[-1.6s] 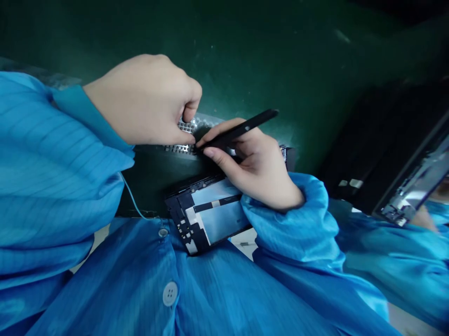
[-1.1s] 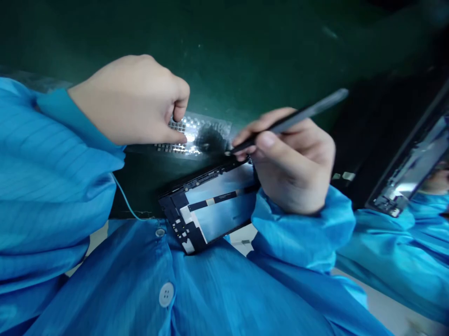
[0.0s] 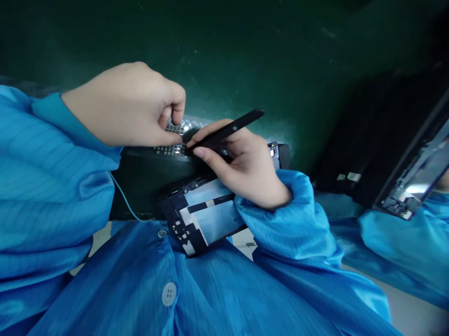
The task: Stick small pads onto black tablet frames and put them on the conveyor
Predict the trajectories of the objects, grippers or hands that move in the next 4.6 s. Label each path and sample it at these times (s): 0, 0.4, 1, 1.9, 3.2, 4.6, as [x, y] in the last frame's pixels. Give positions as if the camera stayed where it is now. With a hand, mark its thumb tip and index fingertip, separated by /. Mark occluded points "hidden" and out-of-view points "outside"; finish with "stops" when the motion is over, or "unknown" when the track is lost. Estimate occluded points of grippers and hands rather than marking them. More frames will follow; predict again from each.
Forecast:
black tweezers: [226, 132] [223, 116] [316, 164] [221, 117] [322, 225] hidden
black tablet frame: [216, 202] [216, 202] [216, 202] [216, 202] [233, 196] outside
left hand: [183, 137]/[166, 127] [196, 134]/[170, 128] [202, 133]/[168, 127] [195, 135]/[166, 125] [223, 221]/[204, 167] [205, 96]/[200, 92]
right hand: [190, 149]/[188, 143] [187, 139]/[188, 132] [273, 157]/[279, 156] [186, 141]/[185, 132] [284, 213]/[292, 212] outside

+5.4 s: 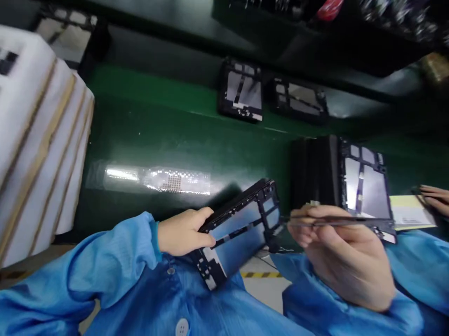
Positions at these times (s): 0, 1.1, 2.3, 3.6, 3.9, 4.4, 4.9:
black tweezers: [337, 221] [203, 160] [202, 164] [241, 194] [204, 166] [252, 171] [266, 191]
black tablet frame: [237, 233] [223, 228] stops
left hand: [218, 241]/[219, 231] [182, 173]/[175, 176] [181, 173]/[174, 175] [188, 170]/[173, 174] [183, 173]/[175, 175] [188, 168]/[173, 173] [181, 173]/[171, 171]
right hand: [320, 223]/[313, 212] [189, 171]/[190, 169] [185, 173]/[188, 169] [211, 202]/[210, 193] [185, 177]/[188, 173] [233, 173]/[233, 174] [243, 193]/[243, 190]

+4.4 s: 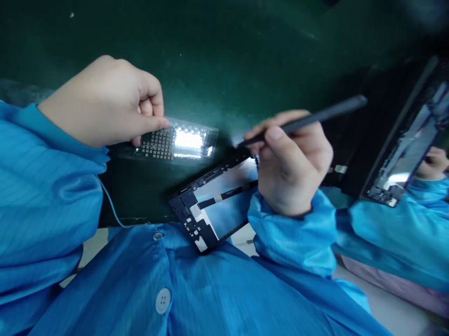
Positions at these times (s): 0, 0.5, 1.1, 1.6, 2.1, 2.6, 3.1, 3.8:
black tweezers: [302, 122] [303, 157] [206, 110] [344, 121] [313, 152] [197, 113] [201, 115] [327, 204]
black tablet frame: [223, 198] [223, 198] [223, 198] [223, 198] [223, 198] [223, 198] [223, 198] [237, 191]
left hand: [176, 114]/[152, 123] [166, 123]/[150, 118] [164, 118]/[155, 122] [169, 122]/[152, 123] [168, 120]/[150, 120] [160, 124]/[154, 127] [165, 122]/[154, 126] [207, 206]/[203, 173]
right hand: [261, 125]/[256, 127] [261, 158]/[263, 154] [174, 136]/[176, 129] [295, 119]/[295, 123] [272, 152]/[274, 151] [162, 139]/[168, 131] [163, 139]/[171, 131] [298, 201]/[300, 199]

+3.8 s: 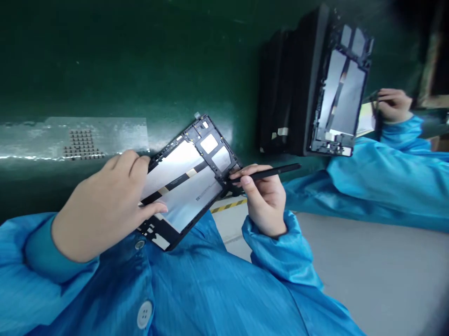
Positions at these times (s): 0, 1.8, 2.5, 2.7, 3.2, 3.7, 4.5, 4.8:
black tweezers: [264, 174] hidden [255, 163] [103, 121] [105, 123] [156, 172] [105, 126] [110, 129]
black tablet frame: [186, 182] outside outside outside outside outside hidden hidden
left hand: [163, 204]/[152, 173] outside [139, 164]/[132, 159] [73, 136]/[70, 138] [97, 147]/[82, 135] [87, 133]/[73, 132] [95, 146]/[83, 130] [97, 145]/[83, 130]
right hand: [241, 177]/[243, 175] outside [212, 168]/[214, 147] [81, 153]/[92, 141] [83, 150]/[93, 144] [135, 179]/[135, 170] [90, 154]/[95, 146] [87, 154]/[96, 147]

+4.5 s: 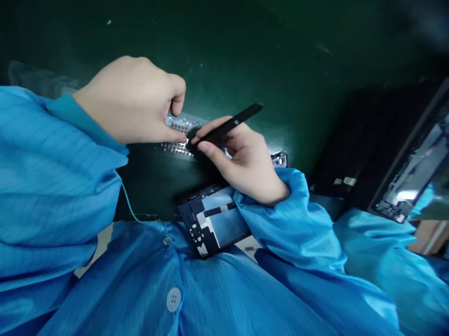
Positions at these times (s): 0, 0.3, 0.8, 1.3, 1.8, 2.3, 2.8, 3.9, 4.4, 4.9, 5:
black tweezers: [227, 126] [228, 130] [266, 205] [293, 171] [231, 134] [318, 179] [319, 184] [229, 127] [321, 182] [321, 184] [323, 152]
left hand: [178, 133]/[168, 114] [179, 133]/[168, 114] [184, 139]/[166, 111] [199, 137]/[170, 112] [184, 135]/[170, 111] [193, 138]/[164, 109] [171, 131]/[158, 108] [179, 135]/[164, 109] [172, 114]/[147, 107] unknown
right hand: [198, 147]/[198, 139] [194, 145]/[195, 139] [233, 198]/[239, 192] [221, 175]/[224, 166] [195, 146]/[196, 139] [286, 171]/[292, 168] [263, 174]/[270, 166] [193, 142]/[199, 135] [283, 173]/[288, 170] [273, 171]/[281, 164] [251, 159]/[252, 150]

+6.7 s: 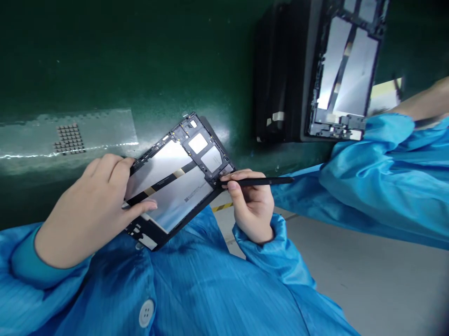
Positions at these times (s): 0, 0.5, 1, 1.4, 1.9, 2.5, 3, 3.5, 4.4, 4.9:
black tweezers: [257, 182] [176, 38] outside hidden [416, 99] [242, 116] [70, 96] [66, 92] [58, 92] [58, 94]
black tablet frame: [177, 182] [182, 185] outside hidden hidden hidden hidden hidden hidden hidden
black tablet frame: [349, 65] [349, 65] [349, 65] [349, 65] [361, 59] [161, 198] [127, 192] stops
left hand: [158, 205]/[140, 166] [164, 206]/[149, 162] [38, 194]/outside [165, 159]/[171, 134] [354, 63]/[319, 50] [103, 167]/[113, 133] [74, 130]/[69, 130] [80, 130]/[71, 126] [84, 132]/[70, 125] [85, 134]/[73, 125]
right hand: [228, 182]/[229, 179] [195, 227]/[204, 211] unknown

